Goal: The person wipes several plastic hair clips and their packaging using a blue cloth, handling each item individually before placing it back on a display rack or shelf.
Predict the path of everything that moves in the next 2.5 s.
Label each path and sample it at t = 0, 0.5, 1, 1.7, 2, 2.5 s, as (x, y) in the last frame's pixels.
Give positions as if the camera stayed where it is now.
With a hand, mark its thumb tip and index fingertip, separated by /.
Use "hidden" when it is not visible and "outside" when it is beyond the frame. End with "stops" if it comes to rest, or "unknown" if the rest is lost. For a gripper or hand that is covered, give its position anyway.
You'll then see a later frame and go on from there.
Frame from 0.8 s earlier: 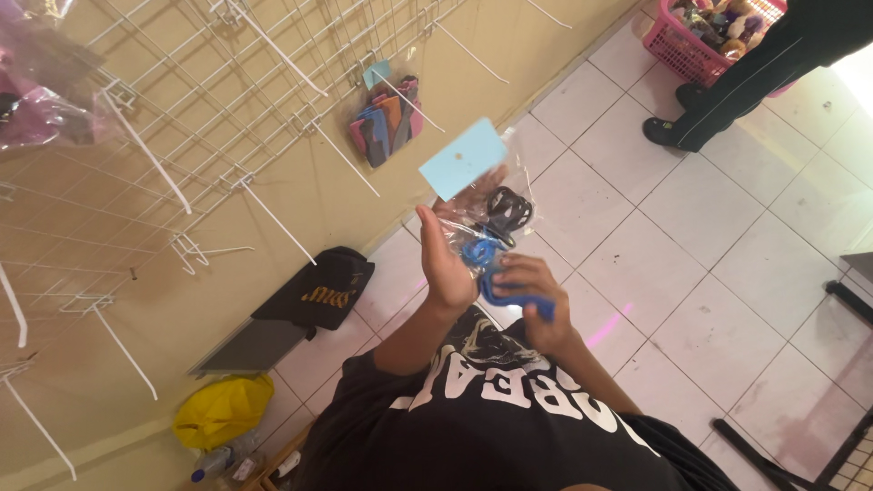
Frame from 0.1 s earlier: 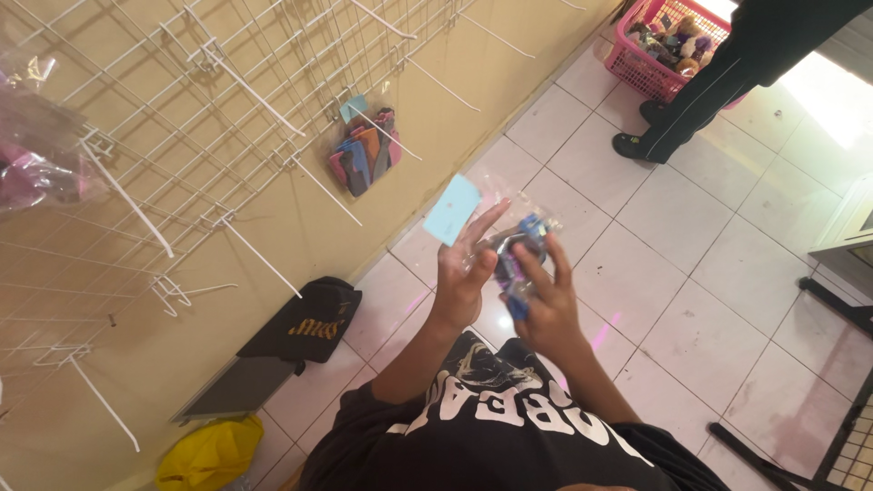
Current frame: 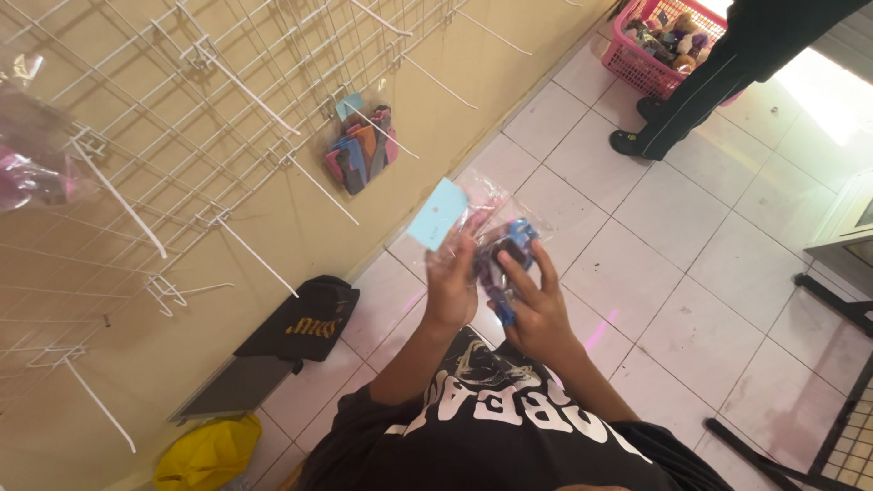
clear hair accessory packet with light blue card: (477, 236) (463, 249) (449, 281) (343, 329) (341, 314) (378, 298)
blue cloth: (501, 303) (542, 284) (461, 257) (384, 344) (369, 335) (414, 334)
left hand: (465, 232)/(474, 201) (425, 256)/(464, 255) (424, 262)/(473, 266) (304, 362)/(336, 308) (315, 349)/(346, 299) (333, 318)/(370, 273)
right hand: (490, 300)/(497, 287) (581, 307)/(585, 259) (466, 280)/(462, 240) (411, 394)/(379, 372) (385, 372)/(356, 338) (453, 364)/(432, 364)

